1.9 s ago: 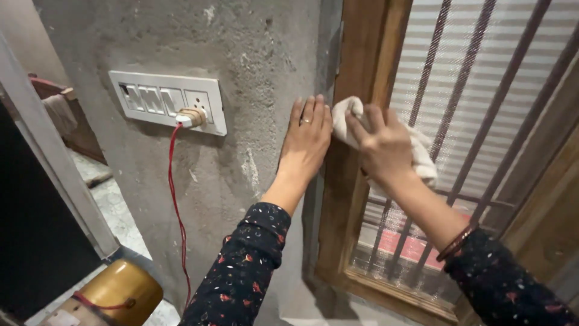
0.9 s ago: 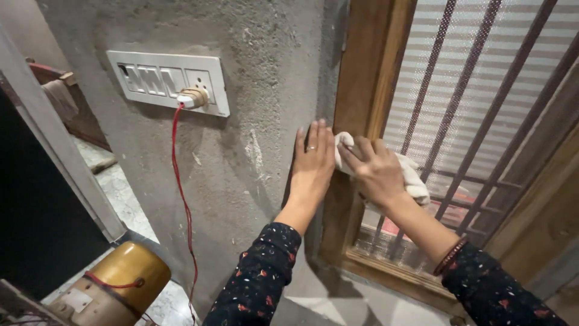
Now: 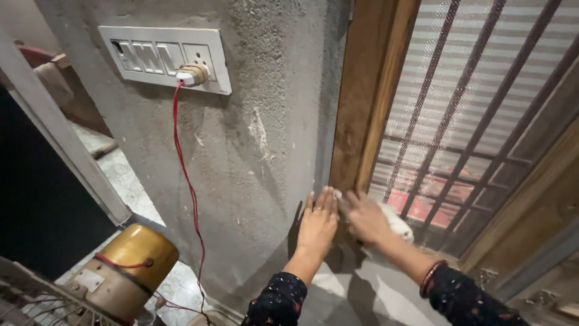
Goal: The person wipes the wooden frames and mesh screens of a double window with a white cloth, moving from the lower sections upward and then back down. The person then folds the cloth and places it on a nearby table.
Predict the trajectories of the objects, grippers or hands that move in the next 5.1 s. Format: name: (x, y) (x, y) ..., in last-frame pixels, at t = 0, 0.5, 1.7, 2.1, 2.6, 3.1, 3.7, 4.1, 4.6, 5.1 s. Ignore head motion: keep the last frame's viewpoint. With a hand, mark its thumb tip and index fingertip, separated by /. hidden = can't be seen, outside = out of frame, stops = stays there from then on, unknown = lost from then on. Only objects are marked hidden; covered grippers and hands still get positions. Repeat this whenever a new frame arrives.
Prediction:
white cleaning cloth: (382, 217) (371, 221) outside outside outside outside outside outside outside hidden
left hand: (329, 221)/(334, 194) (328, 271)/(327, 229) outside/(420, 300) outside/(466, 312) outside outside outside outside outside unknown
right hand: (351, 223)/(338, 200) (352, 224)/(339, 205) outside outside outside outside outside outside outside unknown

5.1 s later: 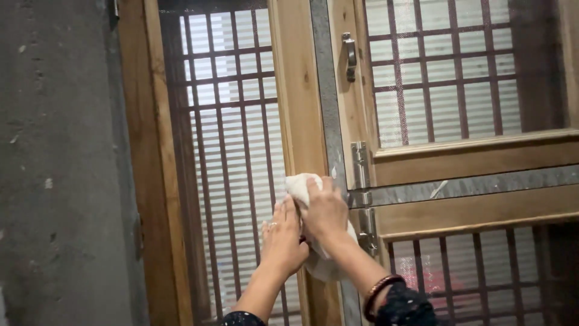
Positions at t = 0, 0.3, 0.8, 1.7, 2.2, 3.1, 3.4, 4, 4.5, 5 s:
white cleaning cloth: (314, 217) (320, 222) (347, 224) (369, 191) (365, 211) (354, 201) (358, 201) (362, 211) (366, 218) (386, 224)
left hand: (301, 243)/(285, 196) (296, 238)/(281, 197) (300, 221)/(296, 184) (304, 216)/(316, 190) (302, 214)/(316, 189) (307, 217)/(318, 192) (305, 217)/(318, 192) (307, 216)/(318, 196) (312, 216)/(312, 180) (316, 220)/(317, 181)
right hand: (298, 200)/(309, 180) (309, 210)/(305, 188) (333, 209)/(340, 188) (358, 178)/(353, 159) (355, 183)/(355, 176) (344, 187)/(333, 175) (355, 192)/(350, 160) (354, 195)/(340, 163) (358, 201)/(348, 176) (387, 206)/(375, 182)

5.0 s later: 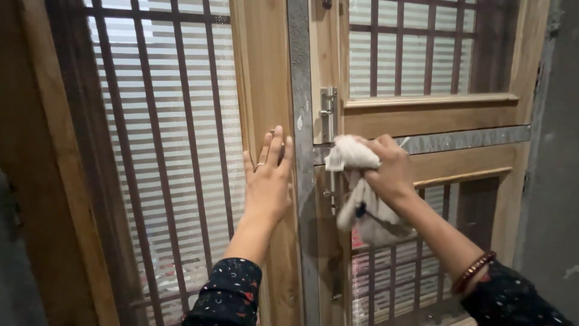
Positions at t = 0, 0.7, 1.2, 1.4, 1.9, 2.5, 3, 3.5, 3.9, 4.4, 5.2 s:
white cleaning cloth: (364, 190) (376, 216) (342, 210) (352, 248) (344, 239) (343, 153) (317, 120) (327, 68) (334, 50) outside outside
left hand: (282, 185)/(288, 137) (294, 203)/(294, 144) (294, 205)/(294, 144) (294, 206)/(292, 144) (294, 205)/(294, 143) (289, 193)/(294, 142) (282, 123)/(285, 95) (280, 79)/(279, 52) (299, 80)/(293, 11) outside outside
right hand: (365, 170)/(356, 143) (368, 192)/(369, 176) (326, 187)/(331, 165) (342, 233)/(335, 213) (334, 227)/(328, 206) (332, 122)/(333, 97) (321, 132)/(312, 106) (320, 59)/(326, 31) (322, 45)/(327, 13) outside outside

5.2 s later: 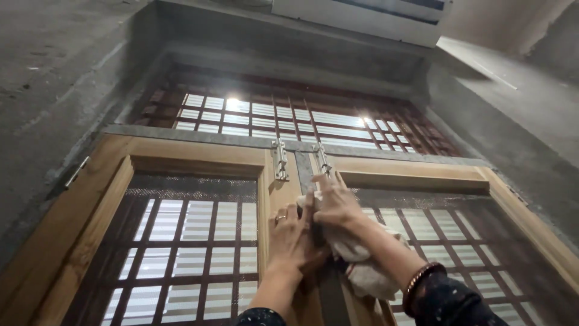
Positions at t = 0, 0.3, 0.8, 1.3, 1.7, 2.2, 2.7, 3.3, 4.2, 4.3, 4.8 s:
white cleaning cloth: (355, 249) (363, 250) (353, 239) (348, 241) (346, 239) (339, 232) (332, 228) (361, 231) (364, 233) stops
left hand: (327, 244)/(305, 188) (331, 242)/(323, 183) (332, 240)/(330, 208) (329, 238)/(327, 207) (329, 239)/(324, 209) (326, 233)/(322, 207) (317, 231)/(319, 208) (318, 223)/(313, 208) (312, 228)/(310, 215) (312, 228)/(310, 213) (308, 220)/(310, 215)
right hand: (312, 213)/(317, 177) (324, 208)/(320, 179) (336, 166)/(337, 156) (326, 168)/(327, 163) (324, 169)/(325, 167) (322, 164)/(323, 162) (301, 163)/(306, 157) (281, 163)/(285, 160) (281, 160)/(286, 162) (280, 160)/(286, 161) (279, 160)/(293, 172)

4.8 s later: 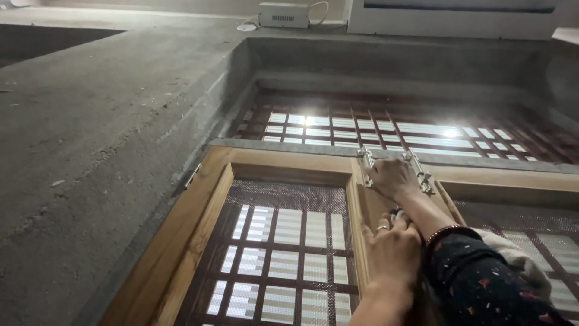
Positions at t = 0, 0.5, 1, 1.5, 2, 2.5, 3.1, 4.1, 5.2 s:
white cleaning cloth: (500, 252) (502, 253) (501, 254) (514, 254) (508, 255) (448, 264) (456, 281) outside outside
left hand: (410, 234)/(411, 229) (409, 237)/(414, 234) (410, 238)/(414, 230) (416, 237)/(421, 234) (411, 243)/(416, 242) (419, 254)/(422, 229) (404, 256)/(410, 216) (460, 304)/(412, 265) outside
right hand: (364, 168)/(380, 182) (364, 171)/(378, 178) (364, 169)/(377, 175) (374, 167)/(385, 172) (372, 175)/(380, 179) (386, 183)/(389, 178) (436, 263)/(421, 212) (457, 320)/(422, 275) outside

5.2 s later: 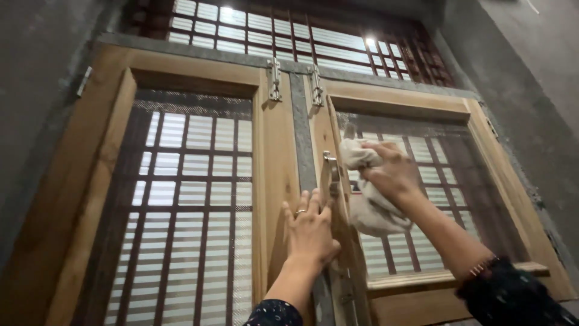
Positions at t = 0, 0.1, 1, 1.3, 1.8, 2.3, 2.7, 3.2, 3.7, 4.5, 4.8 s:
white cleaning cloth: (369, 190) (364, 199) (496, 303) outside outside outside outside outside outside hidden hidden
left hand: (337, 236)/(329, 203) (330, 237)/(326, 204) outside/(403, 282) outside/(405, 304) outside outside outside outside outside outside unknown
right hand: (362, 173)/(365, 148) (352, 184)/(355, 157) (499, 298)/(476, 269) (477, 321)/(470, 294) outside outside outside outside outside outside outside

